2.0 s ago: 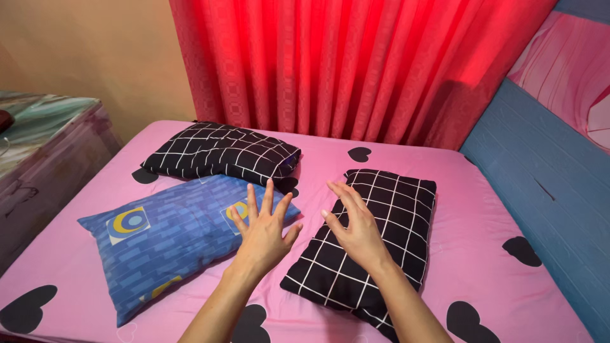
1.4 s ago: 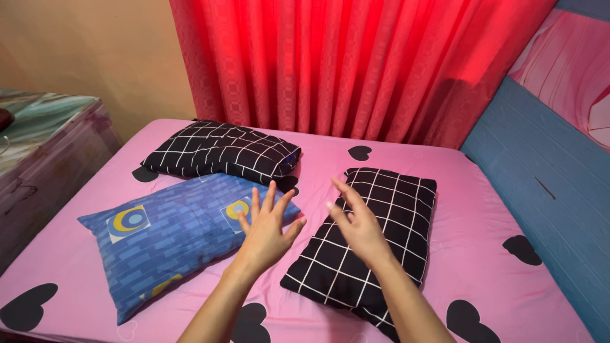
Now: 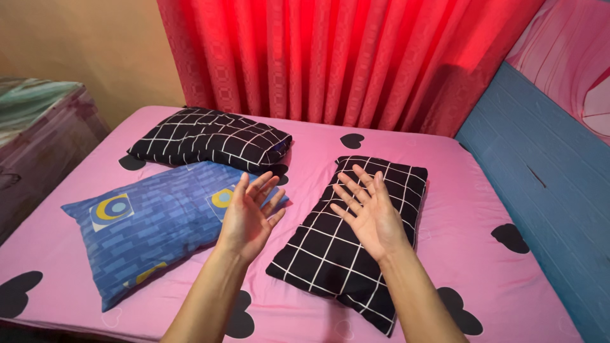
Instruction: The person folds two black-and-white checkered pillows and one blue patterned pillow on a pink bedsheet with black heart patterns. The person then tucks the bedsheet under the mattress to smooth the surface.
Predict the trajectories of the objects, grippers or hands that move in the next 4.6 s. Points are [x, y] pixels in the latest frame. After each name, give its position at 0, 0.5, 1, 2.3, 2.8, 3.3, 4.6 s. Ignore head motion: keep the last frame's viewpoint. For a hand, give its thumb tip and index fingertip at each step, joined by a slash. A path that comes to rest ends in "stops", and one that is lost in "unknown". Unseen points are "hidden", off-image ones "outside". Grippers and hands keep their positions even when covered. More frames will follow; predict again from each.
black-and-white checkered pillow: [355, 236] [355, 236] [355, 236] [409, 204] [399, 193] [392, 194] [368, 206]
left hand: [244, 176]/[272, 173] [280, 197]/[296, 194] [327, 259]/[322, 250] [355, 244]/[327, 229] [356, 226]/[334, 202] [342, 221]/[338, 204] [328, 278]/[324, 256]
right hand: [382, 174]/[354, 168] [390, 194]/[367, 186] [379, 250]/[381, 231] [389, 256]/[399, 233] [375, 233]/[382, 205] [372, 231]/[376, 205] [354, 274]/[355, 245]

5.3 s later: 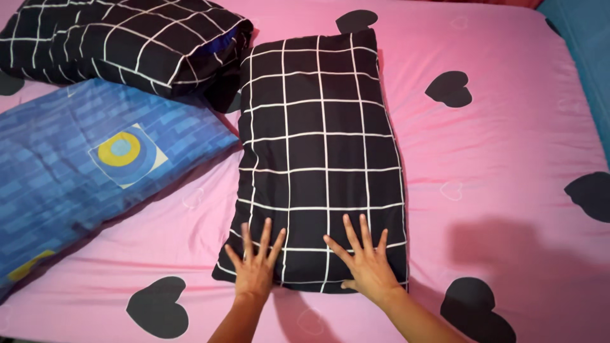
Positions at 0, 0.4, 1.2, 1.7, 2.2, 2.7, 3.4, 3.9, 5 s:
black-and-white checkered pillow: [316, 160] [320, 142] [300, 143] [309, 175] [296, 169] [309, 163] [309, 150] [308, 153] [302, 166]
left hand: [269, 274]/[283, 226] [240, 239]/[241, 212] [195, 194]/[207, 205] [256, 237]/[245, 238] [277, 173]/[246, 154] [248, 132]/[244, 146] [265, 92]/[260, 73] [257, 94]/[237, 79] [260, 81]/[244, 70]
right hand: [344, 291]/[325, 238] [388, 238]/[367, 210] [392, 198]/[381, 179] [361, 245]/[360, 218] [323, 152]/[361, 124] [355, 139]/[357, 128] [354, 116]/[353, 103] [363, 103]/[365, 85] [347, 123]/[358, 106]

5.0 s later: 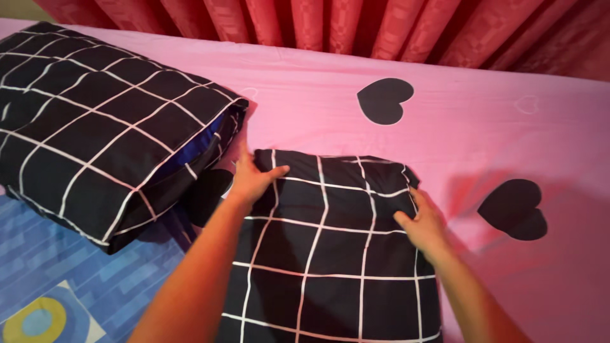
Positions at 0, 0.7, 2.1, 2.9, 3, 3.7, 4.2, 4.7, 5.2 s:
black-and-white checkered pillow: [334, 262] [344, 261] [357, 294] [357, 294] [357, 294] outside [401, 338] [396, 320] [455, 175]
left hand: [286, 167]/[263, 147] [299, 197]/[278, 167] outside/[360, 317] outside outside outside outside [323, 313]/[273, 299] [311, 185]/[303, 152]
right hand: [399, 216]/[411, 190] [307, 239]/[329, 191] outside/[406, 308] outside outside outside outside [482, 318]/[533, 297] outside

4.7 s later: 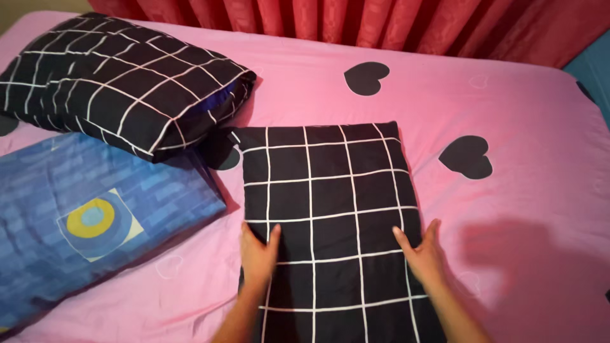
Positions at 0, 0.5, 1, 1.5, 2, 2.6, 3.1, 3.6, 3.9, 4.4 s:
black-and-white checkered pillow: [334, 233] [341, 93] [320, 196] [321, 202] [315, 209] [330, 59] [273, 87] [278, 69] [268, 4] hidden
left hand: [280, 227]/[244, 220] [258, 95]/[257, 81] [236, 245]/[256, 244] [256, 336]/[260, 292] [232, 322]/[225, 304] [103, 20]/[118, 13] outside outside unknown
right hand: [397, 233]/[438, 222] [438, 122]/[442, 84] [398, 267]/[415, 243] [397, 332]/[396, 285] [399, 318]/[400, 300] [517, 66]/[496, 53] outside outside unknown

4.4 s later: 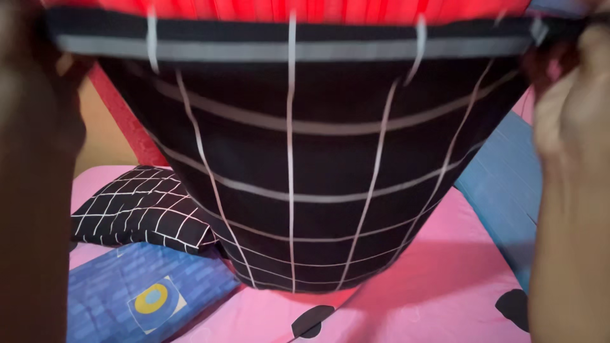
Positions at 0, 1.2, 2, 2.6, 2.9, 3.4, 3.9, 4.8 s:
black-and-white checkered pillow: [310, 157] [316, 272] [306, 232] [319, 258] [319, 273] [317, 272] [335, 269] [537, 268]
left hand: [58, 34]/[76, 32] [275, 285]/[271, 283] [237, 144]/[243, 151] [261, 328]/[244, 312] [291, 329]/[278, 301] [297, 306]/[288, 284] [291, 306]/[288, 310] outside/[454, 309]
right hand: [583, 37]/[570, 32] [370, 295]/[379, 266] [369, 148]/[362, 138] [379, 311]/[387, 281] [355, 313]/[366, 280] [343, 292]/[360, 262] [376, 287]/[387, 274] outside/[508, 327]

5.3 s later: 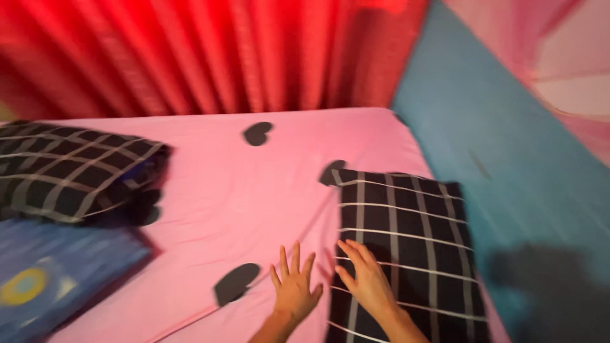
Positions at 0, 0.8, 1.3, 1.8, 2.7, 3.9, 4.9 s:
black-and-white checkered pillow with blue inner: [67, 171] [67, 171] [60, 167] [65, 170] [39, 198] [25, 195] [61, 145]
left hand: [320, 290]/[311, 256] [60, 268]/[59, 236] [79, 273]/[75, 241] [18, 179]/[1, 178] outside outside outside
right hand: [339, 268]/[342, 244] [96, 243]/[82, 201] [105, 217]/[83, 190] [23, 224]/[19, 209] [73, 217]/[48, 164] [34, 192]/[30, 188] [25, 155]/[22, 147]

